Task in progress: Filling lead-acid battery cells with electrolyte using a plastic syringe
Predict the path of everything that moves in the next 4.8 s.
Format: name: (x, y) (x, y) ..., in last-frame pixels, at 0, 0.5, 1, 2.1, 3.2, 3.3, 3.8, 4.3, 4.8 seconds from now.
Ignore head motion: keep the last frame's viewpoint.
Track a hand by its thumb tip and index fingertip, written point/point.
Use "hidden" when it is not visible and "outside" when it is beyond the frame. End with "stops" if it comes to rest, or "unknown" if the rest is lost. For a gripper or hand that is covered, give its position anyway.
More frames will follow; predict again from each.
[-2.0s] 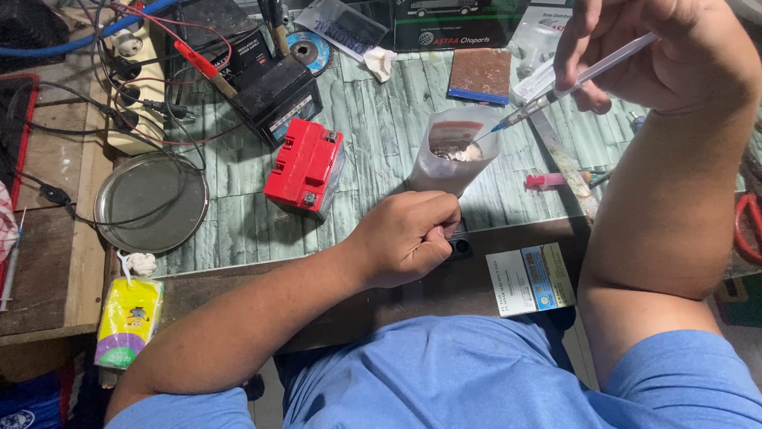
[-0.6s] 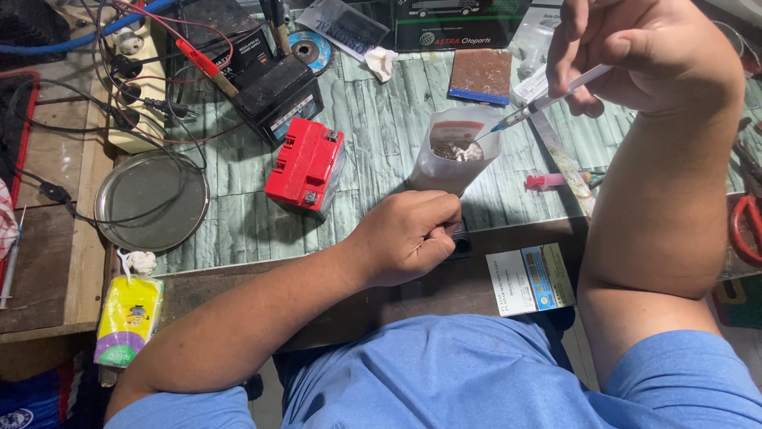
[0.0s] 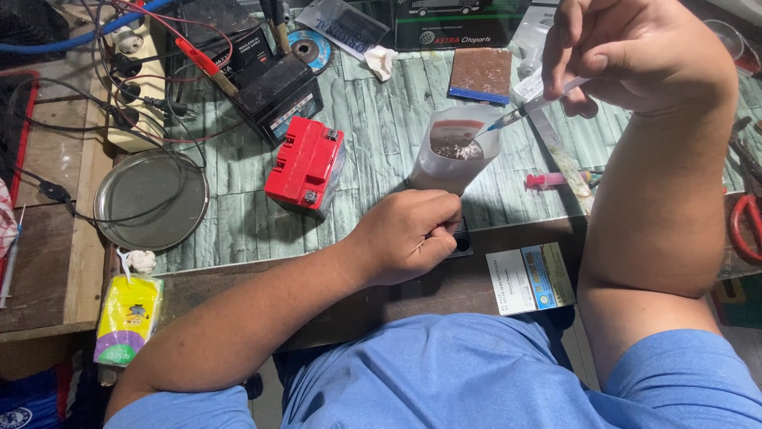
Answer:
clear plastic syringe with blue needle hub: (535, 104) (533, 106) (532, 108) (533, 109) (533, 103) (543, 106) (530, 197) (494, 223) (479, 234)
left hand: (441, 232)/(438, 233) (440, 233)/(438, 234) (441, 233)/(439, 234) (441, 233)/(439, 234) (442, 235)/(439, 235) (439, 233)/(438, 233) (445, 222)/(448, 221) (432, 230)/(449, 220) (445, 247)/(471, 219)
right hand: (586, 66)/(573, 50) (578, 70)/(569, 47) (569, 75)/(565, 47) (561, 79)/(561, 48) (571, 70)/(566, 44) (592, 71)/(583, 42) (560, 190)/(551, 160) (507, 225)/(501, 200) (484, 241)/(479, 221)

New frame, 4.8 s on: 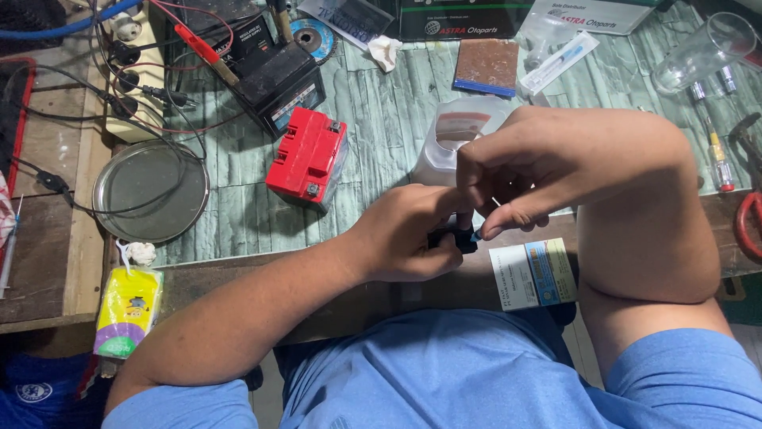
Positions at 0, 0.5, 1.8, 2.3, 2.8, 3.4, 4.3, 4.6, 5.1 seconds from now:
left hand: (449, 242)/(477, 213) (460, 256)/(463, 228) (473, 248)/(469, 228) (472, 247)/(461, 231) (478, 251)/(468, 229) (472, 244)/(472, 223) (471, 244)/(465, 230) stops
right hand: (491, 236)/(485, 215) (472, 245)/(467, 229) (495, 237)/(477, 226) (498, 234)/(475, 220) (496, 237)/(476, 227) (496, 229)/(471, 218) (491, 232)/(466, 224) (504, 227)/(486, 215) (501, 222)/(484, 211)

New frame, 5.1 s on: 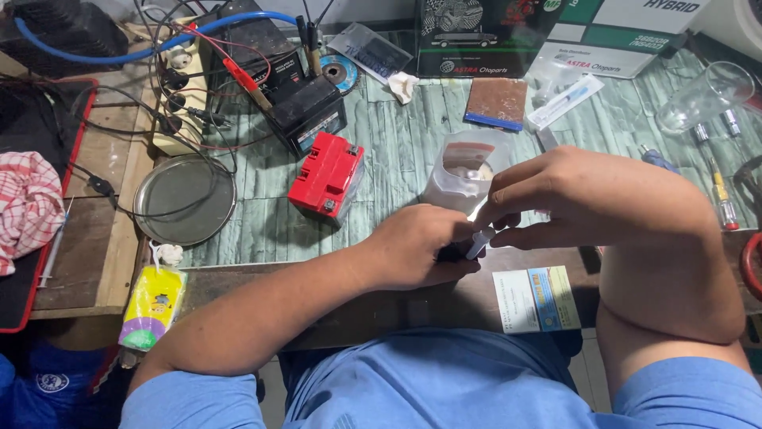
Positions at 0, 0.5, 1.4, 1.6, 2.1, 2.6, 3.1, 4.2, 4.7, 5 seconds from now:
clear plastic syringe with blue needle hub: (480, 242) (478, 244) (482, 238) (482, 237) (482, 235) (480, 229) (481, 215) (527, 109) (566, 132) (522, 214)
left hand: (474, 264)/(467, 251) (476, 264)/(470, 251) (478, 268)/(460, 252) (477, 267)/(465, 252) (475, 268)/(469, 252) (465, 264)/(462, 250) (475, 253)/(465, 236) (465, 234)/(450, 223) (462, 227)/(446, 223) (459, 228)/(446, 224)
right hand: (498, 243)/(484, 231) (500, 243)/(489, 231) (513, 238)/(491, 218) (520, 228)/(496, 211) (518, 222)/(494, 203) (511, 217)/(495, 195) (494, 225)/(467, 176) (523, 87)/(525, 66) (598, 93)/(630, 61) (530, 221)/(542, 192)

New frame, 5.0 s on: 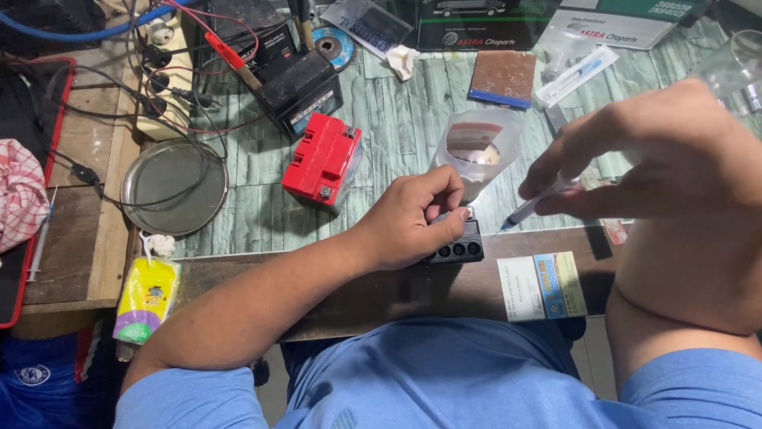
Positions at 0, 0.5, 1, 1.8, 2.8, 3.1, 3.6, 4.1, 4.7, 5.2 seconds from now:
clear plastic syringe with blue needle hub: (533, 203) (495, 225) (491, 229) (488, 237) (491, 237) stops
left hand: (463, 216)/(448, 212) (461, 215)/(450, 213) (461, 219)/(450, 217) (474, 216)/(450, 217) (483, 258)/(480, 236) (483, 255)/(475, 240) (483, 256)/(477, 239) (482, 255)/(484, 237) (484, 256)/(479, 241) (485, 256)/(480, 242)
right hand: (541, 209)/(556, 178) (505, 240)/(495, 221) (506, 238)/(499, 226) (505, 246)/(493, 228) (504, 247)/(490, 230) (505, 243)/(494, 224) (508, 243)/(492, 226) (506, 243)/(491, 225) (503, 239)/(492, 225) (509, 240)/(492, 223)

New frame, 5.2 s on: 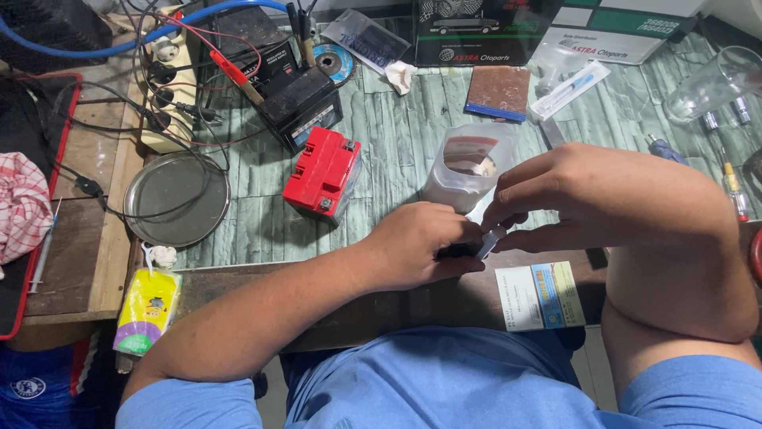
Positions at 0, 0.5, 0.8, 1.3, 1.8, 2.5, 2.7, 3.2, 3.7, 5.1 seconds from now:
clear plastic syringe with blue needle hub: (489, 242) (489, 242) (488, 243) (490, 239) (492, 237) (495, 235) (494, 236) (495, 237) (496, 238) (541, 106)
left hand: (482, 266)/(477, 252) (481, 265)/(486, 252) (481, 263)/(486, 249) (481, 265)/(479, 248) (481, 265)/(481, 250) (482, 266)/(475, 251) (480, 268)/(477, 252) (479, 269)/(477, 248) (484, 270)/(484, 243) (470, 246)/(451, 237)
right hand: (505, 250)/(489, 233) (503, 242)/(484, 234) (505, 244)/(487, 228) (514, 240)/(499, 222) (520, 233)/(499, 212) (508, 255)/(495, 220) (505, 262)/(484, 237) (499, 255)/(482, 240) (504, 254)/(486, 239) (568, 74)/(551, 28)

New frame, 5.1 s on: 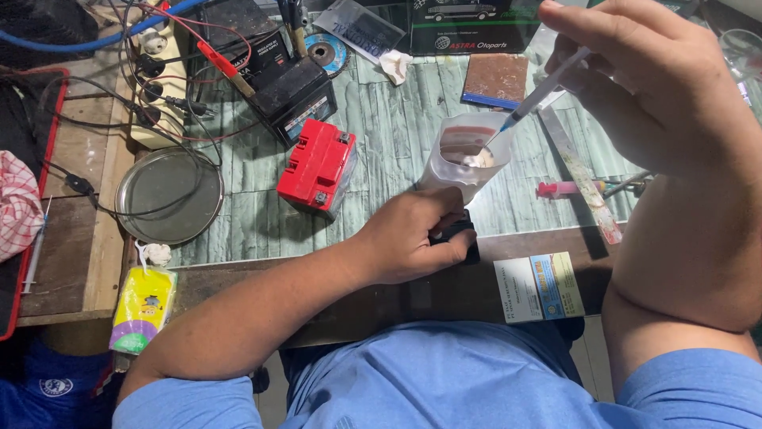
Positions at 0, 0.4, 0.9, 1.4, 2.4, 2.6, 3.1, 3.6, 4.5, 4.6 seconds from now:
clear plastic syringe with blue needle hub: (538, 94) (564, 149) (495, 221) (483, 224) (481, 242) stops
left hand: (467, 239)/(448, 230) (451, 226)/(439, 230) (454, 225)/(441, 230) (459, 226)/(452, 231) (449, 233)/(449, 234) (450, 233)/(448, 234) (452, 236)/(450, 237) (467, 265)/(462, 244) (479, 263)/(457, 246) (479, 262)/(460, 245)
right hand: (566, 60)/(548, 11) (585, 132)/(584, 98) (521, 225)/(497, 212) (501, 233)/(476, 221) (501, 252)/(482, 240) (504, 254)/(483, 242) (500, 256)/(484, 248) (495, 251)/(479, 241) (501, 244)/(481, 234) (500, 243)/(481, 233)

